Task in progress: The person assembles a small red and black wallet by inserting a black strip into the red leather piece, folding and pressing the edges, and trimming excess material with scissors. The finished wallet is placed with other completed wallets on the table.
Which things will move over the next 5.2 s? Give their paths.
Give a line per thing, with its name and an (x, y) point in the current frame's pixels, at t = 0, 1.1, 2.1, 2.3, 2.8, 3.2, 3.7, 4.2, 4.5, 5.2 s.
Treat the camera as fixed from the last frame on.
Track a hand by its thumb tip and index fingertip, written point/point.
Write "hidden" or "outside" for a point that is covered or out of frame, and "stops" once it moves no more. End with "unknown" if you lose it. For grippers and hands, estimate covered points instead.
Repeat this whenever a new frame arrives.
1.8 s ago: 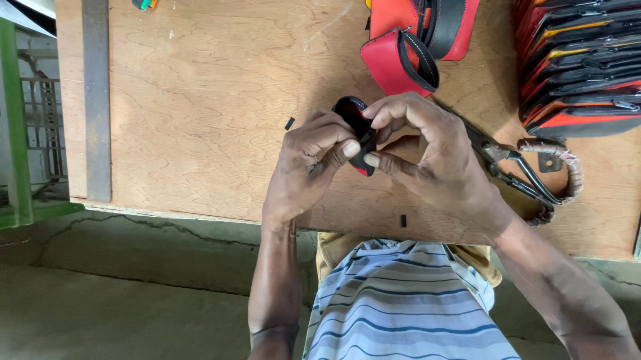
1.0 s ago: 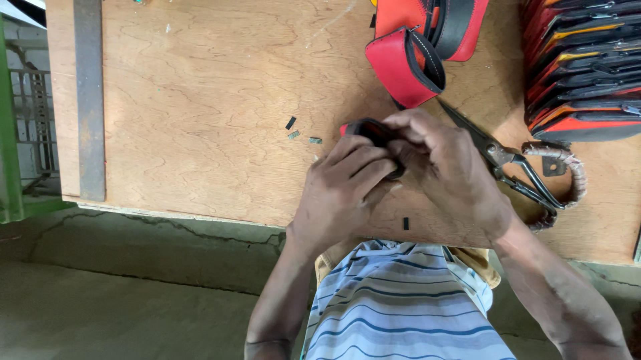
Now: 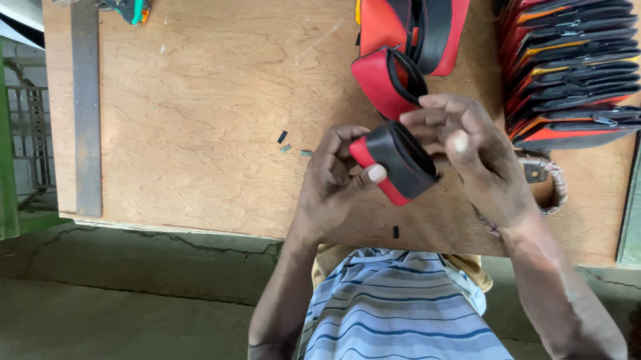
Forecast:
red wallet with black panel: (395, 163) (436, 120) (414, 104) stops
crimson leather wallet: (389, 81) (371, 107) (367, 97) (368, 97) (381, 92) stops
scissors with wrapped handles: (531, 172) (531, 172) (498, 190) (493, 197) (496, 203) (491, 197) (492, 213) stops
orange-red and black zip wallet: hidden hidden hidden hidden hidden hidden hidden outside outside (525, 123)
left hand: (384, 169)/(371, 132) (376, 124)/(354, 76) (389, 110)/(329, 59) (396, 125)/(324, 60) (391, 139)/(377, 119) (388, 131)/(388, 115) (518, 96)/(540, 45) (565, 45)/outside (560, 42)/outside (507, 135)/(490, 63)
right hand: (411, 176)/(414, 121) (435, 140)/(458, 93) (436, 166)/(427, 124) (445, 185)/(429, 140) (431, 169)/(431, 147) (442, 169)/(453, 147) (573, 82)/(610, 19) outside outside (551, 154)/(594, 101)

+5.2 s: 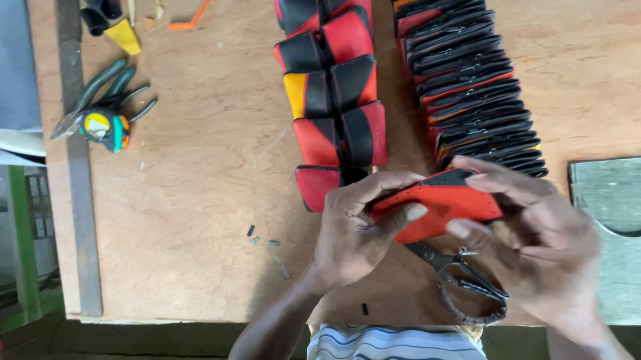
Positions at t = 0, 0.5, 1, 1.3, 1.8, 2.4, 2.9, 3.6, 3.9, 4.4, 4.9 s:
orange-red and black zip wallet: (437, 205) (375, 249) (342, 241) (331, 231) (318, 251) (314, 248) (341, 257) (337, 267) (336, 262) (335, 268) (314, 243)
left hand: (425, 216)/(404, 153) (366, 256)/(368, 223) (328, 248)/(324, 235) (327, 234)/(320, 221) (315, 223)/(317, 218) (313, 219)/(316, 199) (331, 237)/(341, 210) (336, 270)/(333, 255) (336, 262)/(330, 251) (325, 312)/(333, 253) (332, 258)/(315, 244)
right hand: (462, 231)/(483, 189) (393, 265)/(409, 217) (392, 208)/(421, 183) (351, 245)/(362, 206) (337, 238)/(337, 225) (337, 256)/(325, 235) (347, 250)/(358, 242) (348, 258)/(352, 248) (336, 257)/(342, 249) (342, 258)/(350, 255) (325, 276)/(325, 245)

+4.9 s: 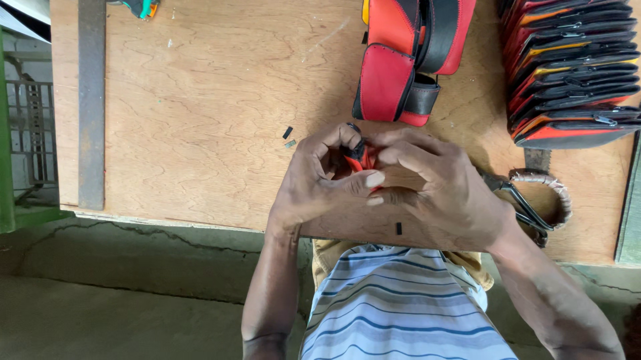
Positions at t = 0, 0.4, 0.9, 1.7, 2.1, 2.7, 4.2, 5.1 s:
orange-red and black zip wallet: (361, 160) (361, 157) (372, 157) (377, 159) (379, 163) (385, 176) (385, 182) (378, 175)
left hand: (379, 179)/(358, 165) (381, 184)/(362, 155) (375, 174)/(379, 138) (368, 147)/(355, 135) (370, 152)/(358, 143) (382, 164)/(370, 159) (378, 162)/(371, 165) (388, 190)/(368, 171)
right hand: (370, 197)/(378, 160) (371, 181)/(372, 164) (388, 183)/(387, 149) (388, 155)/(393, 151) (399, 156)/(385, 144) (387, 170)/(391, 157) (391, 173)/(396, 169) (390, 192)/(391, 178)

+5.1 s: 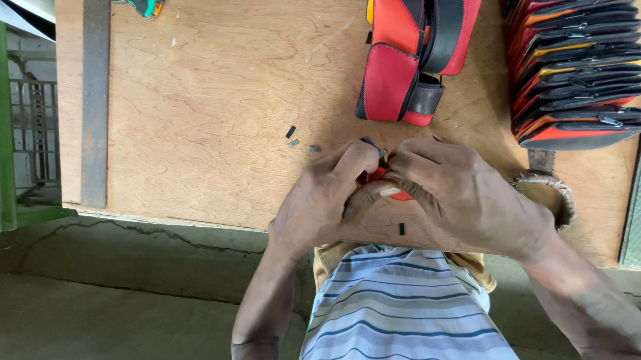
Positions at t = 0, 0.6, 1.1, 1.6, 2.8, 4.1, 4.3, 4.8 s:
orange-red and black zip wallet: (382, 173) (374, 177) (374, 152) (375, 142) (367, 146) (383, 167) (382, 180) (381, 187)
left hand: (391, 188)/(371, 169) (389, 176)/(359, 165) (372, 158)/(337, 107) (370, 145)/(354, 118) (357, 147)/(349, 126) (364, 200)/(360, 184) (375, 176)/(372, 155) (378, 178)/(372, 169)
right hand: (393, 191)/(394, 177) (413, 157)/(409, 153) (397, 143)/(395, 128) (393, 140)/(396, 125) (386, 151)/(397, 116) (396, 158)/(389, 148) (392, 169)/(387, 161) (389, 174)/(390, 167)

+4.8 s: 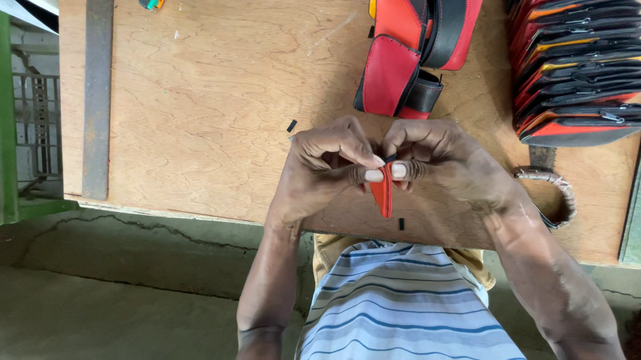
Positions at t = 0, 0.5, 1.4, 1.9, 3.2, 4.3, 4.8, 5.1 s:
left hand: (379, 175)/(373, 166) (378, 176)/(377, 165) (379, 181)/(378, 169) (381, 184)/(374, 169) (376, 172)/(362, 154) (373, 172)/(357, 143) (378, 187)/(373, 147) (380, 182)/(371, 142)
right hand: (390, 172)/(391, 165) (394, 178)/(391, 172) (400, 179)/(392, 170) (396, 186)/(387, 178) (383, 171)/(389, 164) (384, 176)/(392, 163) (396, 185)/(385, 164) (392, 185)/(392, 162)

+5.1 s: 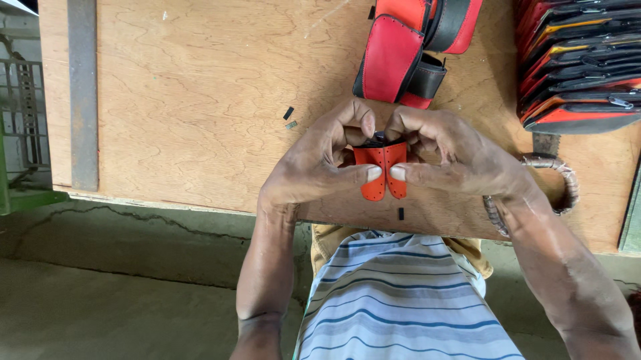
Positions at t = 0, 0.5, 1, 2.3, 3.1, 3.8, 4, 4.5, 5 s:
left hand: (382, 174)/(373, 132) (389, 167)/(369, 134) (382, 185)/(388, 135) (378, 182)/(378, 131) (384, 164)/(367, 115) (374, 177)/(367, 129) (372, 169)/(373, 141) (382, 168)/(382, 162) (381, 160)/(378, 163)
right hand: (394, 177)/(394, 153) (396, 170)/(390, 144) (399, 188)/(395, 149) (393, 184)/(392, 143) (386, 184)/(387, 133) (414, 161)/(398, 132) (396, 175)/(393, 160) (401, 156)/(403, 163) (399, 157)/(405, 154)

